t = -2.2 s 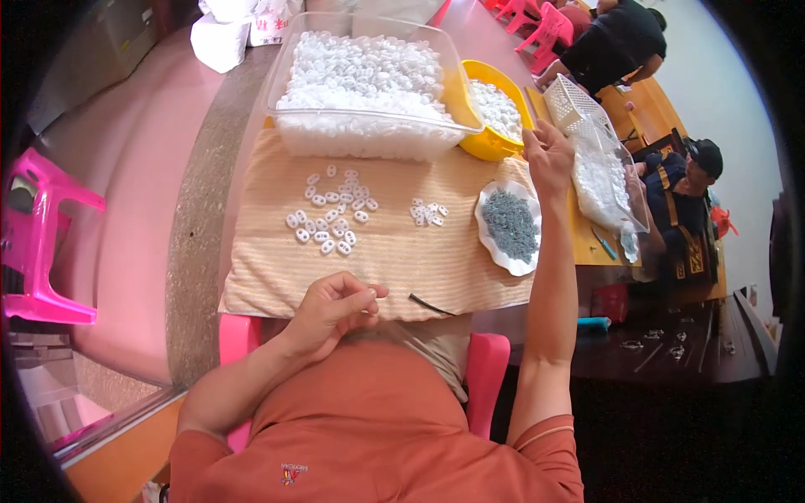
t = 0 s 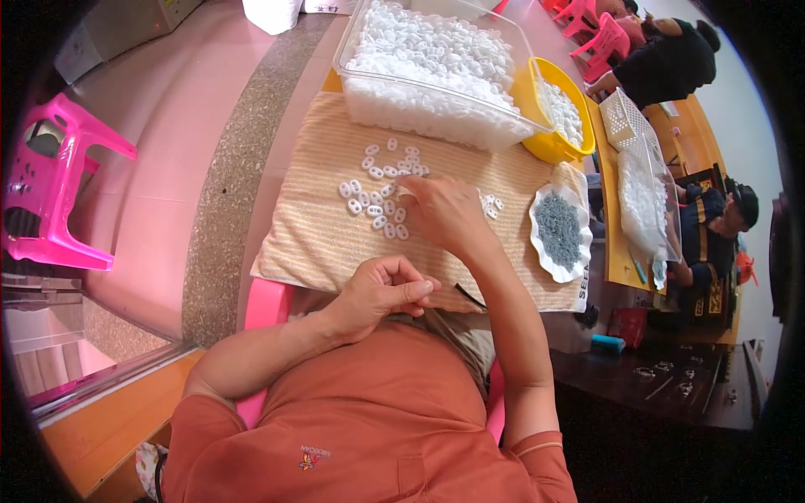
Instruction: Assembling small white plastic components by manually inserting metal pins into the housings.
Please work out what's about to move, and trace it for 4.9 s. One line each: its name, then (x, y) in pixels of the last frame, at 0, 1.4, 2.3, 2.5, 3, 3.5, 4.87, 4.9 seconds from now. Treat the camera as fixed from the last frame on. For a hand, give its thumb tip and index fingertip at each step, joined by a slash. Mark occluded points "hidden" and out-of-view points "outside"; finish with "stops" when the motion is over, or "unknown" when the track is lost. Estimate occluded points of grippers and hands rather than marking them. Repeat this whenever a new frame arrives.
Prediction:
small white plastic insert: hidden (425, 270) (419, 278) (421, 286) (426, 298) hidden (430, 292) (430, 292)
left hand: (423, 287)/(420, 285) (409, 265)/(413, 270) (412, 273)/(415, 272) (413, 279)/(418, 278) (419, 294)/(424, 287) (419, 294)/(418, 287) (419, 289)/(421, 279) (420, 289)/(422, 279)
right hand: (412, 199)/(407, 186) (440, 268)/(437, 259) (556, 262)/(562, 255) (498, 291)/(506, 277) (468, 288)/(475, 277) (534, 251)/(547, 236) (490, 268)/(488, 262) (485, 271)/(482, 264)

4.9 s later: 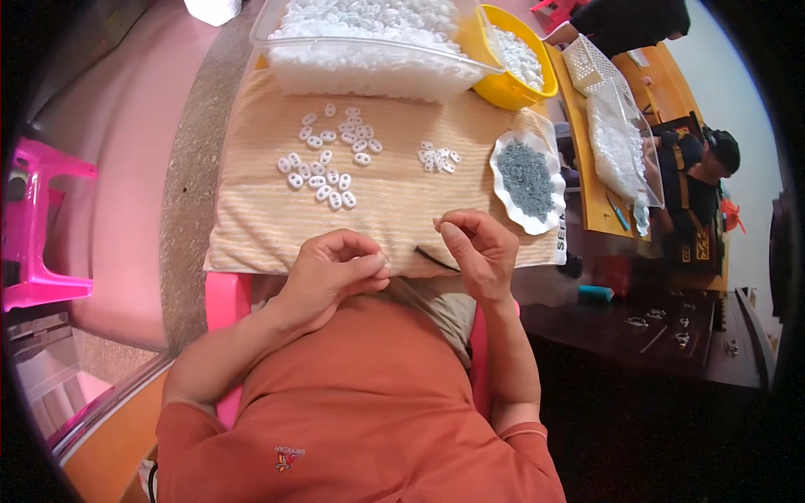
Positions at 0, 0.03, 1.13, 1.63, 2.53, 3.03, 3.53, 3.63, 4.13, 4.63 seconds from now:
black tweezers: (436, 260) (436, 260) hidden (471, 191) (477, 210) stops
small white plastic insert: (385, 260) (385, 259) (380, 252) (380, 250) (383, 253) (383, 255) (380, 256) (380, 256) (382, 255) (370, 250)
right hand: (450, 226)/(447, 220) (444, 229)/(440, 223) (437, 247)/(434, 238) (456, 209)/(456, 206) (398, 250)/(391, 249) (397, 252)/(389, 252) (390, 258)/(385, 258) (389, 259)/(384, 258) (392, 254)/(385, 252) (389, 229)/(385, 225)

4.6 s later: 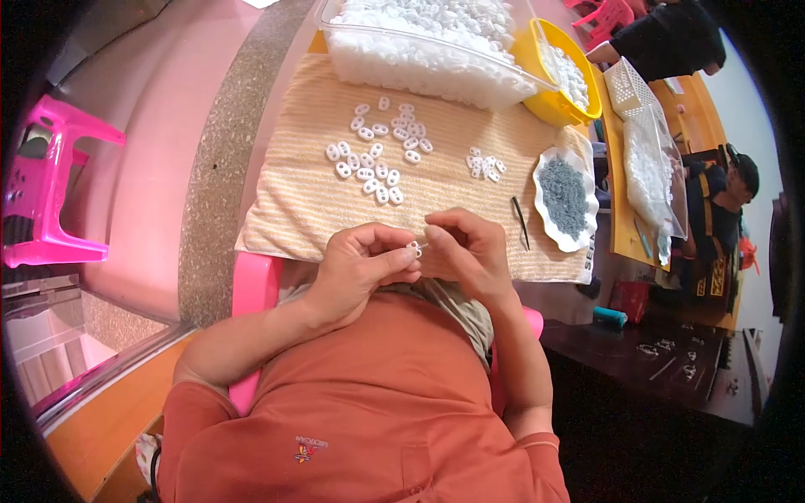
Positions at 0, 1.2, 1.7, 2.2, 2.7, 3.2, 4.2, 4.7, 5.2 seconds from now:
white oval plastic housing: (396, 195) hidden (433, 210) (434, 229) (426, 237) (429, 236) (428, 240) (423, 245) (420, 245)
right hand: (434, 231)/(429, 225) (446, 214)/(442, 206) (448, 218)/(438, 209) (438, 241)/(433, 224) (432, 247)/(421, 226) (435, 248)/(423, 226) (434, 250)/(422, 233) (430, 254)/(416, 233) (431, 255)/(414, 233)

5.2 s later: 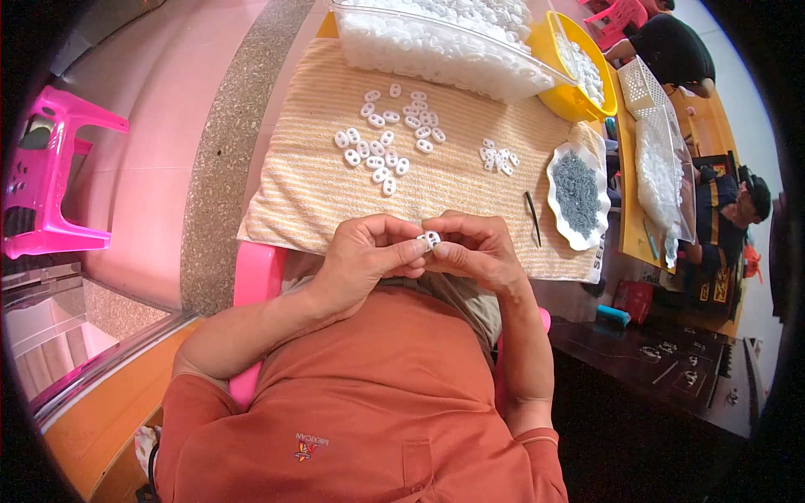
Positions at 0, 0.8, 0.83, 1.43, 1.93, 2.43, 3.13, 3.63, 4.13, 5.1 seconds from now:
white oval plastic housing: (431, 239) (432, 239) (432, 239) (430, 243) (433, 244) (471, 217) hidden hidden hidden hidden
small white plastic insert: (424, 241) (427, 241) (427, 241) (426, 244) (430, 245) (471, 217) hidden hidden hidden hidden
right hand: (441, 249)/(424, 225) (441, 251)/(423, 227) (441, 251)/(423, 227) (429, 254)/(418, 230) (433, 259)/(424, 235) (469, 220)/(470, 212) (578, 113)/(580, 102) (448, 156)/(449, 141) (441, 148)/(429, 137) (492, 177)/(497, 168)

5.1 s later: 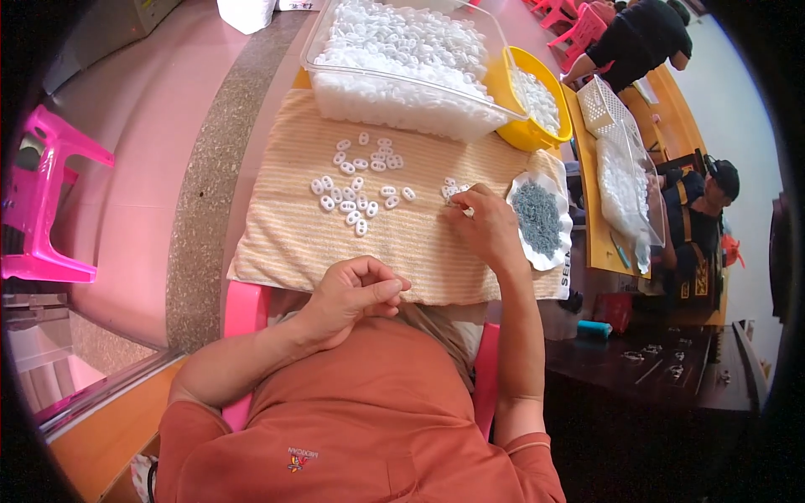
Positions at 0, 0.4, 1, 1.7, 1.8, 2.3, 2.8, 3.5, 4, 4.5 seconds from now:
right hand: (455, 212)/(459, 203) (451, 207)/(459, 199) (457, 209)/(460, 206) (459, 211)/(460, 210) (459, 211)/(460, 211) (458, 214)/(457, 209) (416, 282)/(418, 276) (406, 285)/(402, 279) (408, 285)/(403, 282) (490, 252)/(495, 247)

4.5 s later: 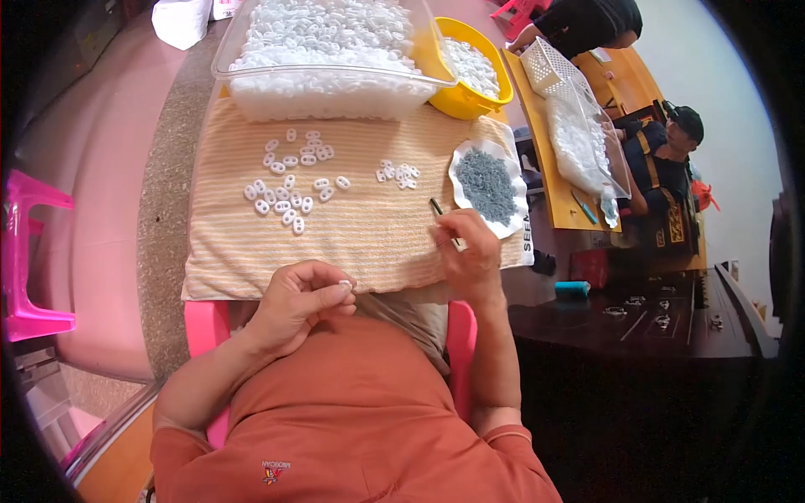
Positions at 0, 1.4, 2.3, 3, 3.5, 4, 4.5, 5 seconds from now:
left hand: (342, 289)/(344, 279) (345, 294)/(342, 290) (346, 288)/(351, 279) (354, 282)/(359, 288) (350, 279)/(351, 287) (347, 276)/(344, 280) stops
right hand: (438, 229)/(443, 222) (480, 199)/(483, 198) (445, 229)/(450, 227) (373, 289)/(373, 280) (361, 285)/(365, 283) (370, 279)/(374, 272) (375, 257)/(376, 256) (360, 273)/(350, 280)

